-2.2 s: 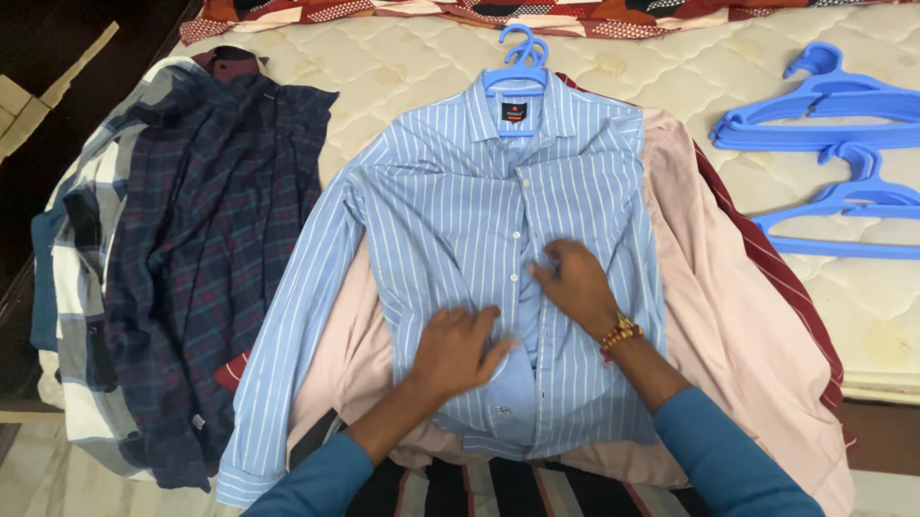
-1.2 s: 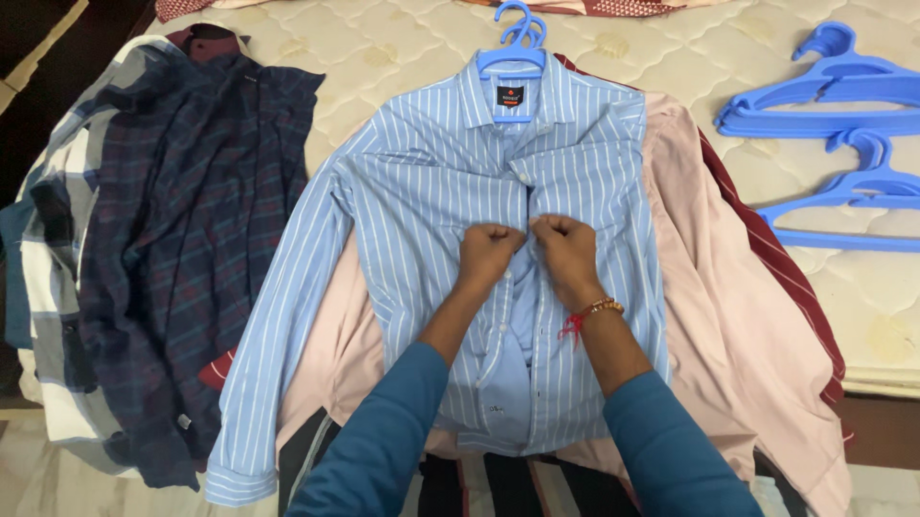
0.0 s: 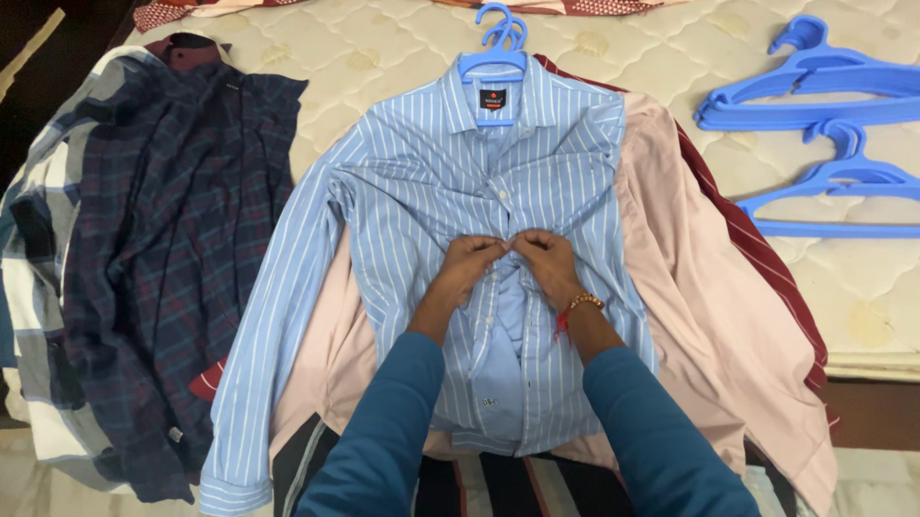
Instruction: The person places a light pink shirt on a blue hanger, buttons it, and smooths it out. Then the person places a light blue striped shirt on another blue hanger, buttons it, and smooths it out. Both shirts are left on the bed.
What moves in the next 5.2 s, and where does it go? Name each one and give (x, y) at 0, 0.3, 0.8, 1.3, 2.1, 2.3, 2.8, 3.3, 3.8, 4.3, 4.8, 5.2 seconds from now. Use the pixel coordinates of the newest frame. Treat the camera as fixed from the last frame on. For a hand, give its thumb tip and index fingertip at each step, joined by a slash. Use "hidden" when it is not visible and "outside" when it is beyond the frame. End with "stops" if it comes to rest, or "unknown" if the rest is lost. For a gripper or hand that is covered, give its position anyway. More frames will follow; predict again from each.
light blue striped shirt: (489, 258) (490, 259) (491, 254) (487, 255) (488, 258) (489, 257) (490, 263) (491, 266) (496, 269) (492, 266) (495, 238) (490, 244)
left hand: (507, 249)/(508, 249) (508, 249)/(508, 250) (511, 239)/(506, 250) (505, 241)/(502, 251) (504, 245)/(500, 255) (503, 245)/(496, 250) (435, 230)/(425, 213) (330, 264)/(325, 271) (302, 282)/(259, 293) (444, 272)/(441, 261) (429, 157)/(415, 159) (455, 198)/(457, 173)
right hand: (515, 244)/(514, 242) (515, 250)/(514, 245) (510, 250)/(512, 241) (512, 245)/(512, 240) (516, 248)/(513, 243) (516, 248)/(514, 244) (558, 232)/(556, 219) (663, 231)/(677, 230) (660, 270)/(677, 265) (576, 276)/(577, 262) (568, 144)/(577, 141) (551, 192)/(550, 171)

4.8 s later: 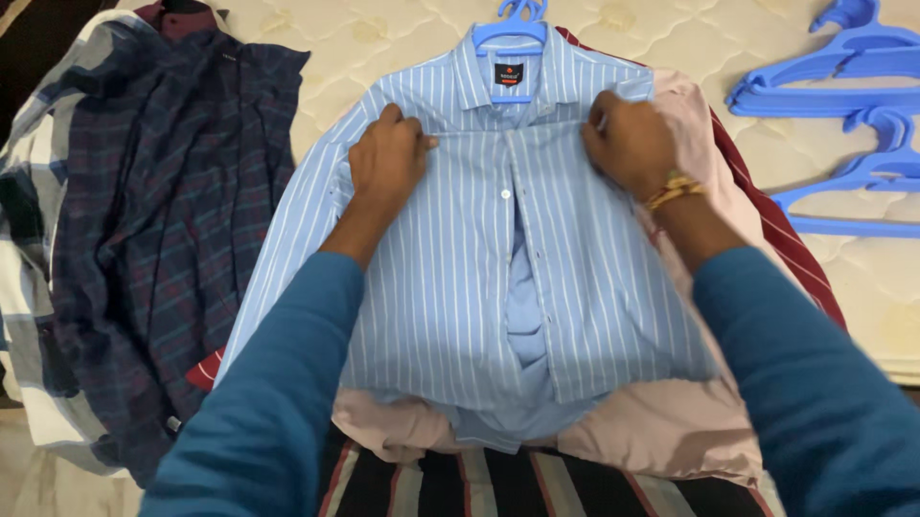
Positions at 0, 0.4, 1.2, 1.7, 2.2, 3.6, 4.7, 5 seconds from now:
light blue striped shirt: (503, 230) (498, 238) (489, 266) (486, 257) (483, 254) (496, 268) (492, 260) (498, 260)
left hand: (434, 139)/(418, 142) (461, 186)/(463, 159) (497, 348)/(495, 340) (521, 301)/(501, 298) (472, 257)/(475, 269) (461, 371)/(451, 353) (496, 233)/(490, 225) (503, 243)/(493, 234)
right hand: (587, 129)/(597, 126) (568, 183)/(567, 160) (515, 397)/(520, 380) (625, 311)/(641, 319) (646, 318)/(624, 328) (484, 274)/(525, 245) (538, 259)/(531, 252) (532, 261)/(531, 251)

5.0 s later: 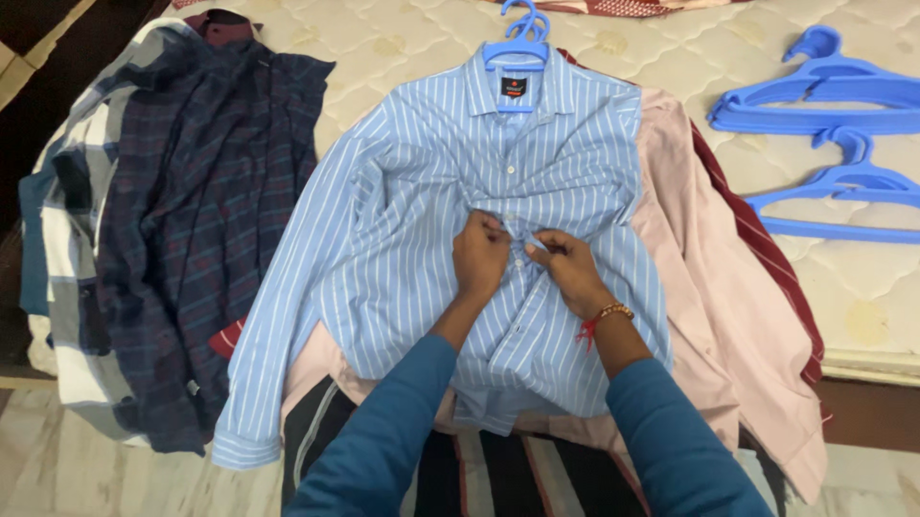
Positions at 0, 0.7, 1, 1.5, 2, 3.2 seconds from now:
left hand: (503, 234)/(494, 226) (505, 255)/(490, 246) (504, 248)/(488, 240) (500, 248)/(486, 245) (496, 260)/(484, 252) (500, 259)/(487, 252)
right hand: (528, 251)/(528, 243) (517, 259)/(515, 253) (515, 252)/(516, 248) (511, 252)/(510, 248) (512, 258)/(510, 258) (513, 262)/(508, 264)

